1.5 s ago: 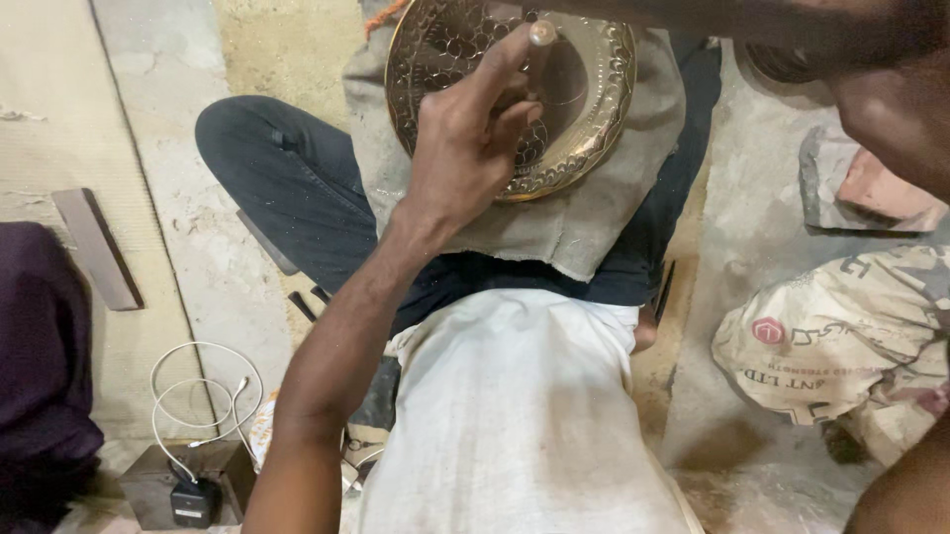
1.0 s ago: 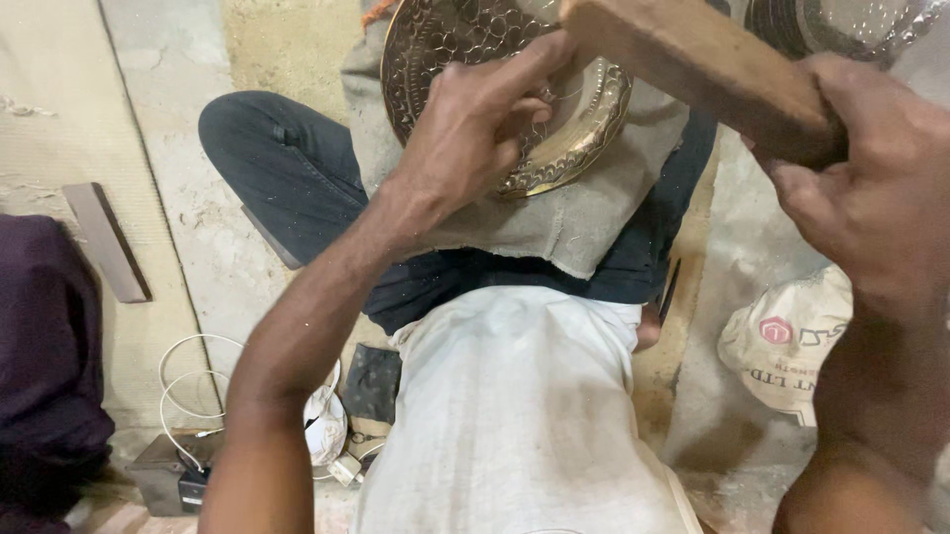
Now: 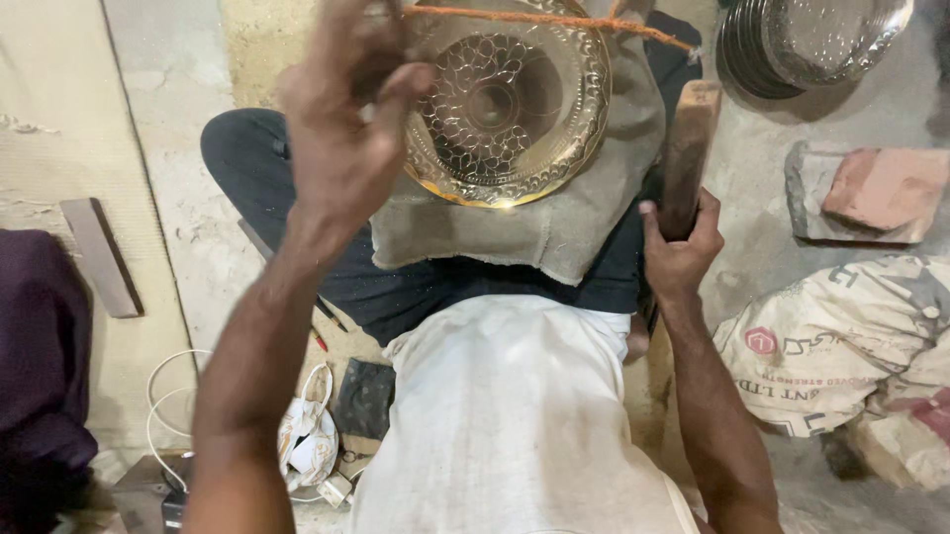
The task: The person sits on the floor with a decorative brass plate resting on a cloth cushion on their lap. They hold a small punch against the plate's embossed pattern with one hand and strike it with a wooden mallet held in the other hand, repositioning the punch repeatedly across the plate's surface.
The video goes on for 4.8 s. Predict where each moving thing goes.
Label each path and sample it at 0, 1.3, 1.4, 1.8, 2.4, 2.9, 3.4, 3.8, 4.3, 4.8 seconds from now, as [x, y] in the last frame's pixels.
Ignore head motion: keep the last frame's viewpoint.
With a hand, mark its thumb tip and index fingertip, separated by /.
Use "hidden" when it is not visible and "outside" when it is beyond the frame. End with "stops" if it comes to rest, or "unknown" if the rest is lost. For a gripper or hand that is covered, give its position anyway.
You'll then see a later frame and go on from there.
wooden block mallet: [687, 160] [669, 70] [622, 52] [663, 34] [729, 133] [765, 206] [825, 161] [760, 98] [814, 85] [877, 70]
small metal punch: [389, 37] [522, 142] [520, 141] [537, 118] [628, 151] [660, 154] [659, 150] [539, 101] [530, 111] [599, 89]
embossed brass plate: [493, 98] [562, 102] [565, 98] [566, 98] [560, 99] [570, 97] [562, 102] stops
left hand: [419, 70]/[405, 8] [548, 161]/[502, 115] [546, 156]/[488, 117] [549, 155]/[537, 105] [577, 169]/[652, 120] [622, 171]/[695, 139] [603, 156]/[674, 136] [560, 142]/[537, 67] [551, 144]/[521, 84] [560, 144]/[602, 65]
right hand: [632, 177]/[685, 155] [824, 91]/[808, 23] [817, 60]/outside [824, 55]/outside [764, 192]/[803, 154] [705, 242]/[762, 218] [745, 219]/[783, 202] [808, 144]/[839, 97] unknown

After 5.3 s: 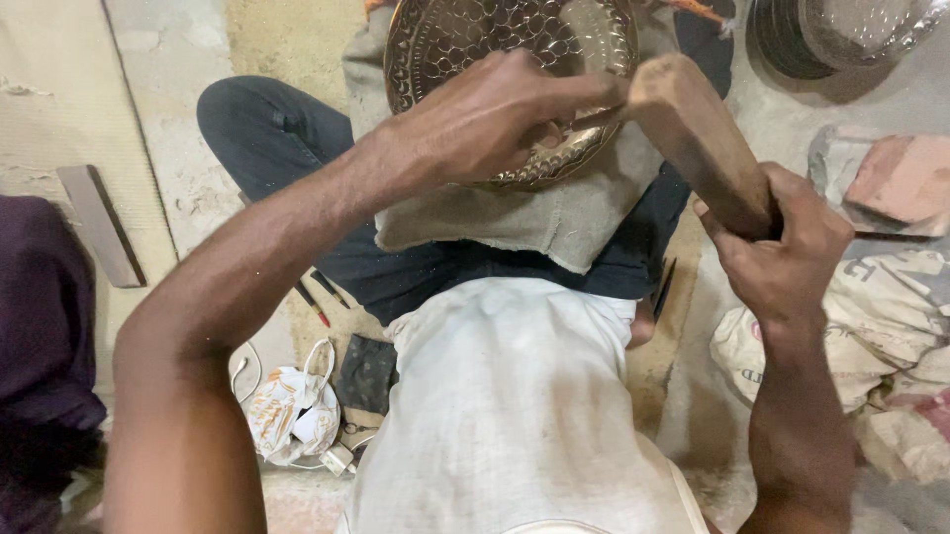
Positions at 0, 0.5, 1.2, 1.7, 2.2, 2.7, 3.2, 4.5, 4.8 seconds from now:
wooden block mallet: [705, 148] [739, 167] [843, 84] [829, 18] [708, 25] [741, 75] [753, 102] [615, 28] [777, 38]
small metal punch: [597, 117] [617, 111] [583, 83] [466, 73] [517, 58] [574, 84] [611, 95] [502, 65] [528, 43]
left hand: [561, 123]/[633, 87] [565, 121]/[642, 92] [537, 116]/[592, 61] [506, 100]/[454, 50] [513, 95]/[506, 35] [521, 121]/[584, 59] [542, 103]/[625, 73] [514, 82]/[506, 13] [496, 95]/[518, 33]
right hand: [705, 206]/[753, 181] [684, 220]/[733, 201] [739, 161]/[785, 117] [759, 73]/[777, 10] [756, 76]/[767, 19] [753, 138]/[784, 100] [704, 178]/[765, 141] [718, 74]/[724, 4] [725, 78]/[741, 13]

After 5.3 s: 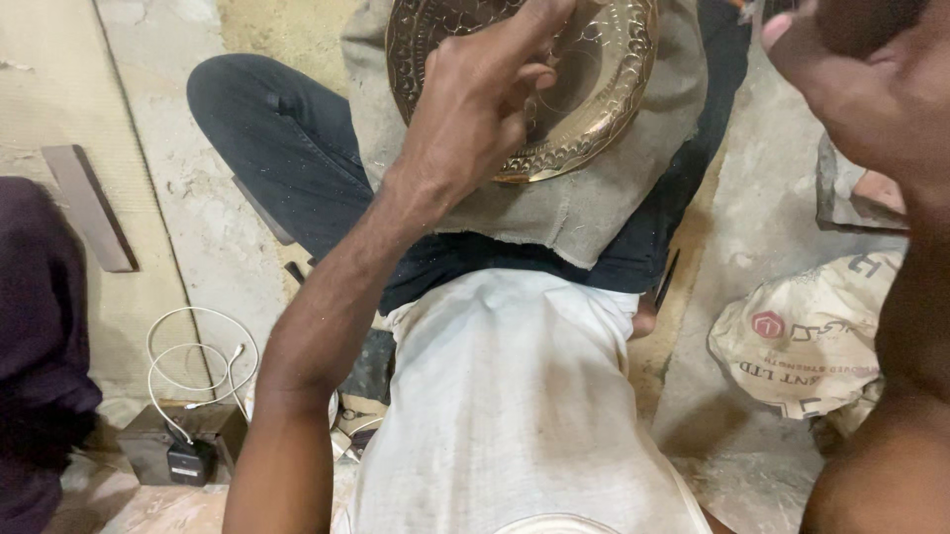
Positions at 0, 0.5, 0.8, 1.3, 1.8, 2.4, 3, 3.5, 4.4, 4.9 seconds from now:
wooden block mallet: [864, 22] [758, 16] [704, 12] [822, 101] [867, 35] [850, 35] [577, 14] [514, 7] [783, 172] [769, 23]
small metal punch: [568, 30] [527, 27] [542, 36] [644, 101] [555, 27] [565, 35] [504, 70] [522, 57] [653, 132] outside
left hand: [519, 76]/outside [534, 70]/outside [518, 79]/outside [565, 98]/[650, 71] [529, 73]/outside [523, 95]/[559, 10] [528, 87]/[481, 22] [537, 78]/[504, 9] [586, 113]/[668, 106] [515, 54]/outside
right hand: [782, 55]/outside [786, 46]/outside [782, 56]/[814, 5] [717, 145]/[777, 113] [803, 63]/[823, 42] [781, 42]/[789, 27] [806, 41]/[807, 12] [818, 53]/[809, 8] [724, 163]/[754, 158] [675, 79]/[721, 49]

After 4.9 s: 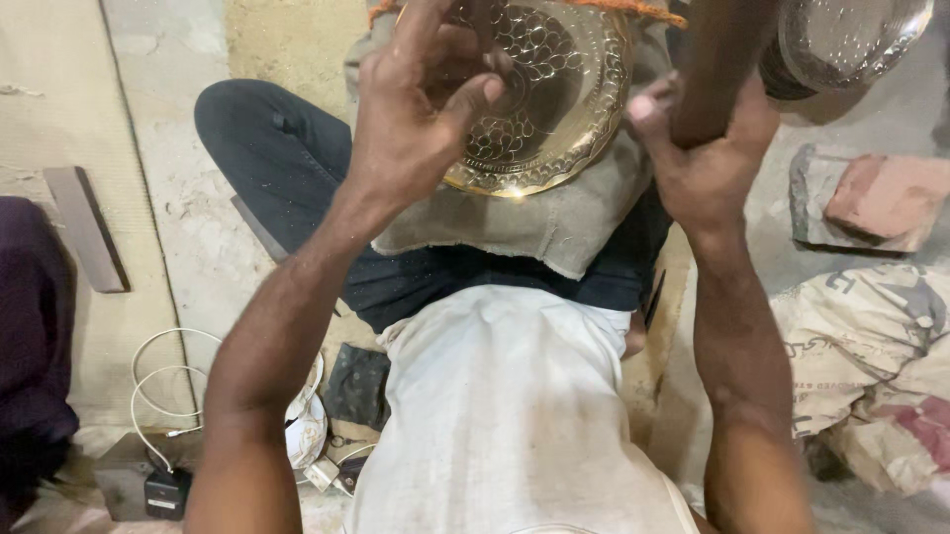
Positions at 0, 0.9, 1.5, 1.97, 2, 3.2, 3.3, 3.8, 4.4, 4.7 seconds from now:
wooden block mallet: [724, 59] [767, 87] [751, 39] [570, 46] [563, 36] [695, 210] [684, 230] [709, 142] [792, 55] [677, 26]
small metal punch: [481, 27] [586, 99] [509, 77] [489, 100] [493, 89] [614, 168] [611, 183] [575, 101] [509, 93] [497, 100]
embossed brass plate: [508, 80] [524, 84] [527, 87] [524, 91] [525, 90] [532, 85] stops
left hand: [502, 82]/outside [516, 129]/[599, 68] [506, 127]/[501, 56] [501, 127]/[470, 63] [502, 126]/[474, 59] [569, 184]/[637, 148] [580, 182]/[644, 168] [540, 137]/[591, 69] [520, 142]/[503, 73] [519, 139]/[483, 75]
right hand: [646, 106]/[685, 81] [709, 154]/[743, 112] [740, 90]/[761, 37] [735, 93]/[750, 37] [735, 94]/[749, 38] [665, 239]/[711, 227] [659, 245]/[705, 232] [720, 179]/[756, 153] [790, 91]/[789, 38] [779, 85]/[790, 23]

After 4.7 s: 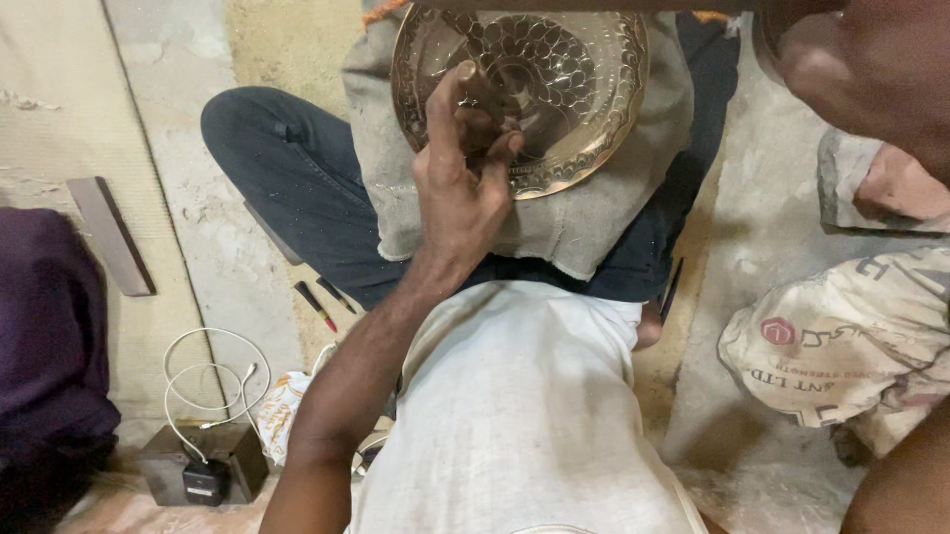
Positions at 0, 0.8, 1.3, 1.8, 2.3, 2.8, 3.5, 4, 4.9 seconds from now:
wooden block mallet: [668, 4] [661, 14] [710, 89] [701, 143] [765, 49] [565, 21] [598, 46] [725, 34] [738, 127]
small metal punch: [481, 92] [506, 90] [562, 109] [577, 136] [517, 74] [450, 88] [486, 102] [454, 104] [581, 114]
left hand: [508, 131]/[464, 67] [521, 136]/[494, 77] [519, 131]/[576, 80] [527, 143]/[605, 105] [474, 128]/[510, 63] [478, 128]/[431, 63] [488, 137]/[478, 73] [493, 138]/[444, 87] [522, 152]/[584, 96]
right hand: [779, 65]/outside [753, 82]/outside [673, 183]/[731, 139] [679, 207]/[723, 183] [721, 111]/[745, 28] [742, 83]/[717, 19] [747, 89]/[728, 24] [745, 81]/[746, 33] [700, 196]/[746, 145]

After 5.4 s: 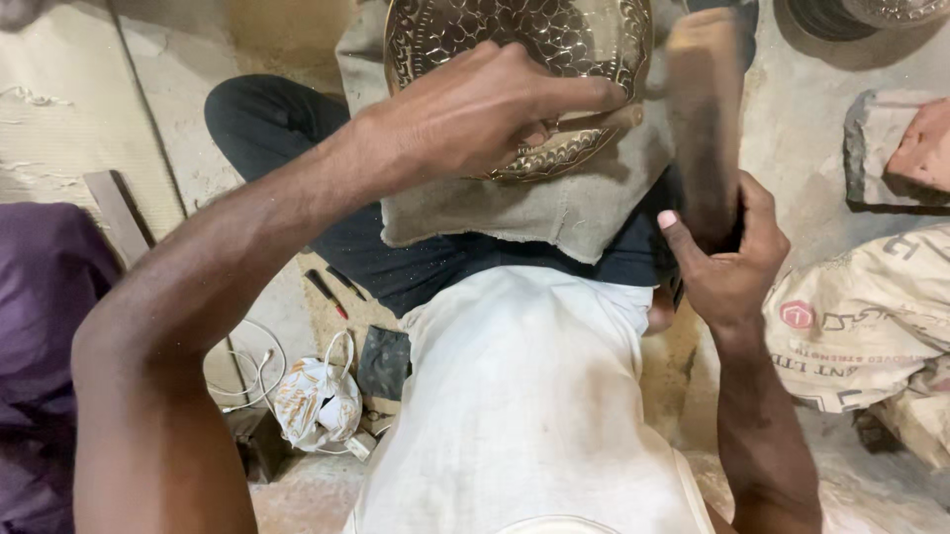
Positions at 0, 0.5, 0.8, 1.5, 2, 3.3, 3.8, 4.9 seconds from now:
wooden block mallet: [705, 131] [764, 97] [673, 122] [702, 128] [816, 38] [600, 1] [696, 30] [638, 19]
small metal punch: [597, 122] [570, 95] [571, 94] [594, 114] [543, 55] [477, 80] [539, 61] [489, 72]
left hand: [556, 125]/[627, 95] [526, 115]/[591, 69] [524, 115]/[586, 63] [536, 109]/[621, 88] [492, 98]/[539, 31] [484, 104]/[460, 57] [491, 107]/[529, 35] [486, 111]/[471, 31]
right hand: [666, 211]/[728, 182] [681, 204]/[727, 155] [677, 204]/[718, 157] [687, 183]/[736, 160] [721, 115]/[786, 54] [721, 52]/outside [712, 107]/[762, 42] [732, 72]/outside

